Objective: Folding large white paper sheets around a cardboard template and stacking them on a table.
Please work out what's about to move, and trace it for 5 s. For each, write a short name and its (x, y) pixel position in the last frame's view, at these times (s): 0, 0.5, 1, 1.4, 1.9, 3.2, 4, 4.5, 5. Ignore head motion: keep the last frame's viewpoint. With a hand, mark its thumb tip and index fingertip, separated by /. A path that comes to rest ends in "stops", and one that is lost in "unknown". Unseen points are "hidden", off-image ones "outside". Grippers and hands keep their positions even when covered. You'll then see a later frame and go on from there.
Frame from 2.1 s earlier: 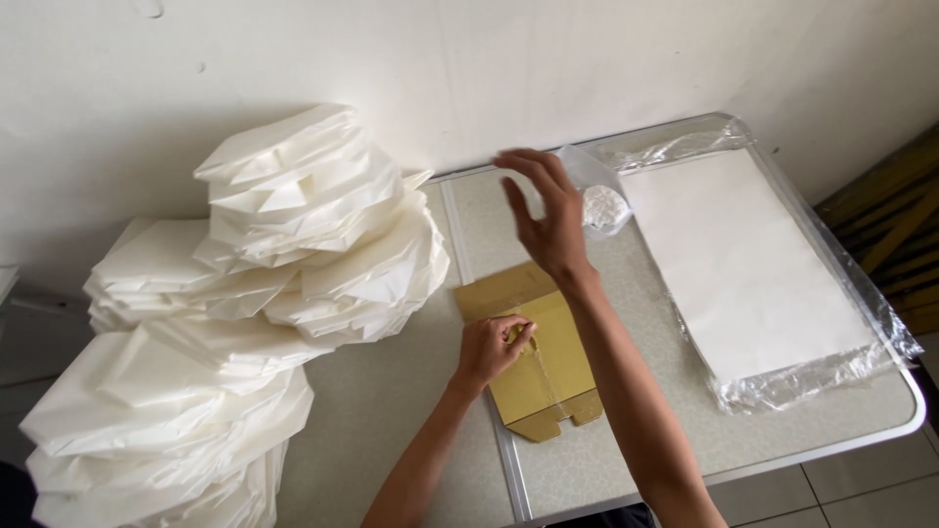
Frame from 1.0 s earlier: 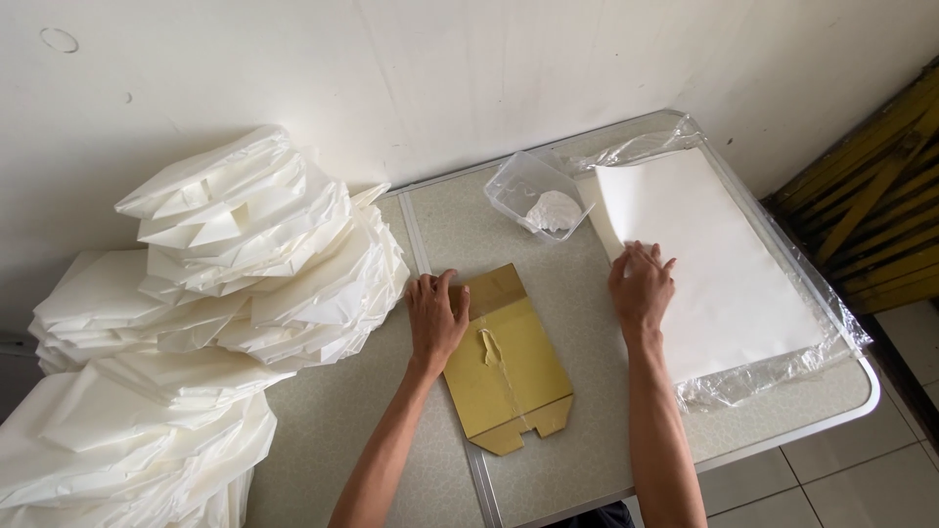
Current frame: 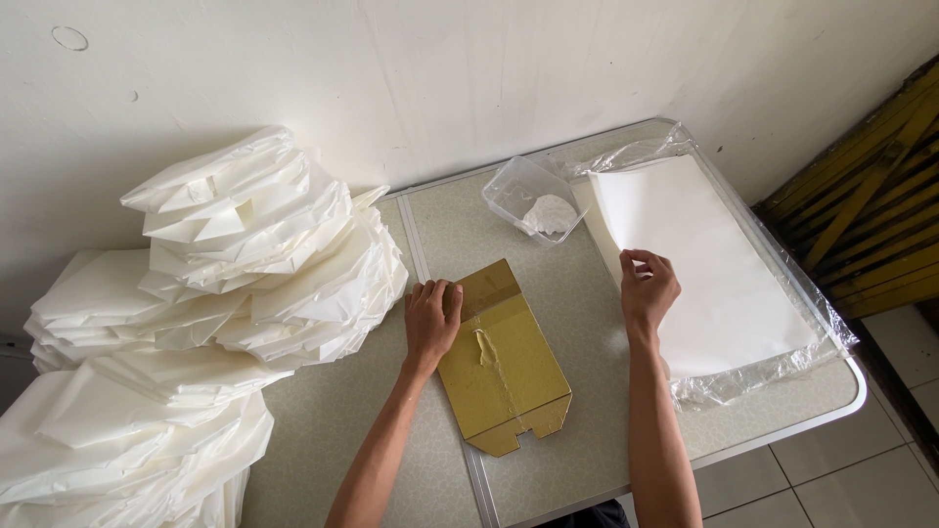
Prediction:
gold cardboard template: (499, 356) (495, 356) (515, 365) (509, 349) (510, 323) (482, 325) stops
white paper sheet: (695, 264) (702, 269) (511, 299) (516, 321) (489, 350) (489, 350) (489, 350) (475, 353) (473, 358)
left hand: (460, 286)/(454, 289) (448, 281)/(452, 296) (458, 270)/(461, 288) (467, 273)/(461, 286) (457, 294)/(454, 264) (444, 331)/(425, 301) (471, 346)/(428, 300) (475, 351)/(439, 302) (454, 360)/(430, 308)
right hand: (625, 258)/(629, 250) (633, 257)/(639, 239) (512, 335)/(496, 322) (557, 268)/(531, 275) (534, 302)/(535, 274) (517, 307)/(529, 287) (521, 302)/(529, 282) (561, 292)/(581, 275) (557, 297)/(563, 248)

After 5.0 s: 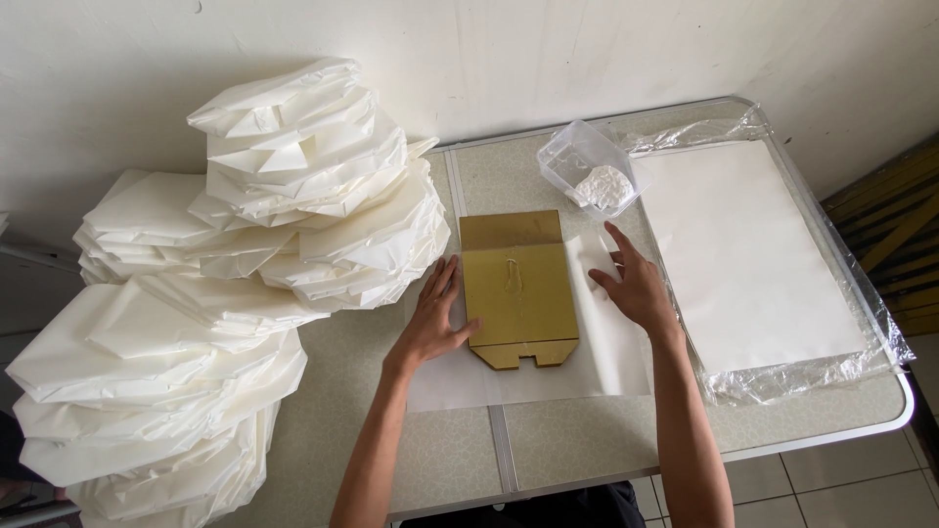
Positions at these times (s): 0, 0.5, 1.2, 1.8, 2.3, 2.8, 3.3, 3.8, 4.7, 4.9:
left hand: (485, 324)/(465, 270) (494, 372)/(467, 273) (501, 372)/(471, 272) (513, 342)/(480, 272) (525, 312)/(516, 274) (522, 311)/(515, 273) (519, 314)/(512, 274) (517, 313)/(511, 273) (523, 274)/(514, 243) (539, 267)/(536, 243)
right hand: (597, 275)/(611, 225) (550, 271)/(556, 239) (543, 270)/(532, 246) (530, 280)/(530, 249) (533, 282)/(533, 249) (562, 260)/(561, 245) (598, 250)/(602, 237) (566, 253)/(567, 243) (536, 281)/(522, 258) (534, 283)/(533, 253)

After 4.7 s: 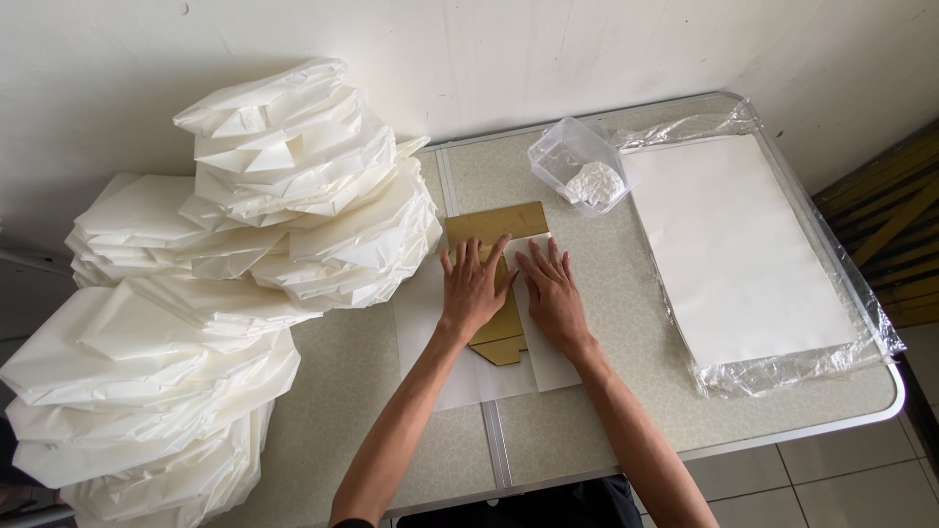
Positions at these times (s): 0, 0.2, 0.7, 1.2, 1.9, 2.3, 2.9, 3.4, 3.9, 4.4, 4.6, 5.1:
left hand: (515, 272)/(506, 241) (531, 264)/(528, 240) (522, 260)/(545, 245) (542, 262)/(547, 234) (538, 263)/(541, 233) (527, 304)/(515, 264) (525, 303)/(523, 272) stops
right hand: (528, 278)/(514, 255) (526, 280)/(525, 250) (552, 262)/(559, 229) (552, 275)/(561, 234) (563, 388)/(565, 318) (577, 333)/(574, 284) (571, 212)/(584, 189) (656, 171)/(592, 170) (525, 259)/(510, 248) (528, 255)/(507, 233) (526, 260)/(499, 245) (530, 258)/(510, 252)

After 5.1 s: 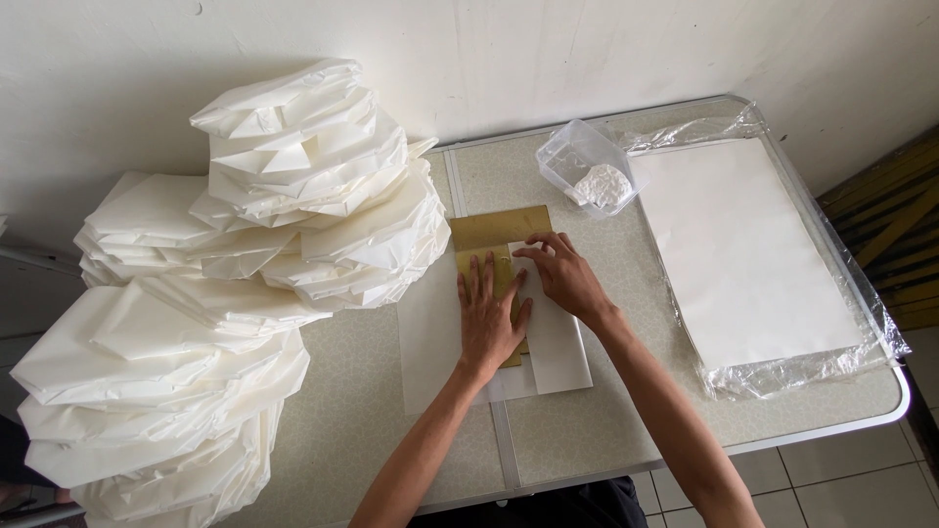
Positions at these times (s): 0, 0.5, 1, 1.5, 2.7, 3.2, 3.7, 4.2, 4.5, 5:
left hand: (529, 301)/(526, 273) (532, 302)/(522, 280) (531, 301)/(522, 283) (528, 304)/(517, 294) (528, 302)/(515, 295) (528, 303)/(508, 288) (529, 303)/(506, 268) (534, 320)/(516, 296) (534, 318)/(518, 291) (534, 310)/(515, 283)
right hand: (537, 260)/(518, 254) (537, 262)/(509, 249) (536, 265)/(510, 251) (538, 268)/(512, 248) (538, 283)/(523, 283) (540, 289)/(522, 287) (539, 288)/(524, 294) (574, 242)/(559, 229) (591, 214)/(590, 196) (586, 219)/(597, 191)

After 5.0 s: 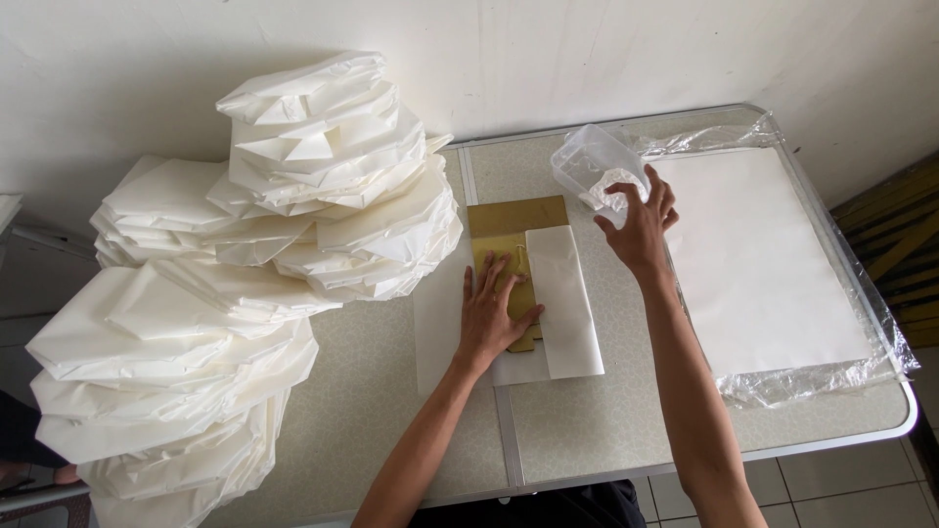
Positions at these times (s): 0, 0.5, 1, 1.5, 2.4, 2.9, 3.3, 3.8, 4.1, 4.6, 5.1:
gold cardboard template: (524, 274) (523, 271) (521, 272) (522, 272) (523, 271) (519, 266) (519, 261) (517, 252) (517, 251) (518, 250) (514, 244)
white paper sheet: (527, 305) (526, 303) (525, 303) (527, 302) (526, 301) (525, 296) (524, 292) (521, 282) (522, 282) (522, 281) (520, 275)
left hand: (543, 309)/(525, 281) (542, 307)/(524, 276) (543, 315)/(530, 269) (543, 315)/(523, 260) (543, 316)/(533, 268) (541, 313)/(529, 261) (514, 301)/(528, 258) (512, 290)/(527, 249) (510, 290)/(526, 250) (512, 286)/(527, 248) (508, 279)/(525, 241)
right hand: (597, 221)/(609, 193) (557, 279)/(549, 262) (553, 288)/(536, 284) (555, 286)/(536, 276) (563, 284)/(539, 290) (575, 284)/(543, 287) (572, 286)/(540, 295) (574, 291)/(543, 291) (570, 286)/(537, 285) stops

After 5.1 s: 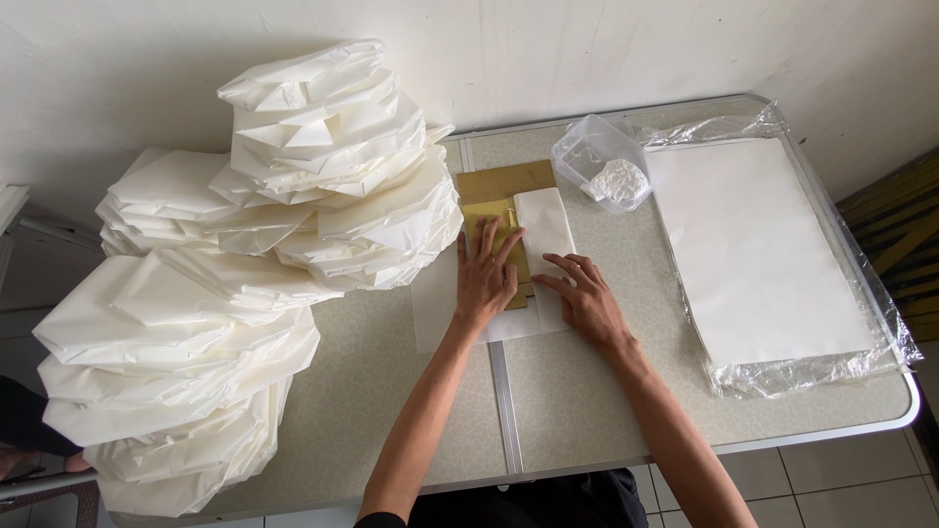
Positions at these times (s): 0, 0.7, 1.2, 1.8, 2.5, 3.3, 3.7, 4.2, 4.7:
gold cardboard template: (512, 235) (512, 232) (508, 227) (508, 228) (508, 227) (507, 227) (507, 235) (513, 257) (512, 255)
white paper sheet: (518, 265) (517, 262) (514, 257) (514, 258) (514, 256) (513, 257) (514, 264) (520, 286) (519, 286)
left hand: (506, 270)/(523, 232) (506, 268)/(523, 229) (503, 262)/(519, 224) (503, 261)/(520, 225) (502, 261)/(519, 226) (503, 261)/(519, 226) (502, 269)/(519, 233) (509, 295)/(525, 253) (509, 293)/(526, 253)
right hand: (565, 278)/(536, 280) (571, 286)/(542, 293) (569, 289)/(537, 299) (568, 286)/(537, 295) (568, 286)/(539, 295) (561, 301)/(542, 314) (589, 288)/(553, 298) (607, 215)/(605, 194) (605, 217)/(603, 201)

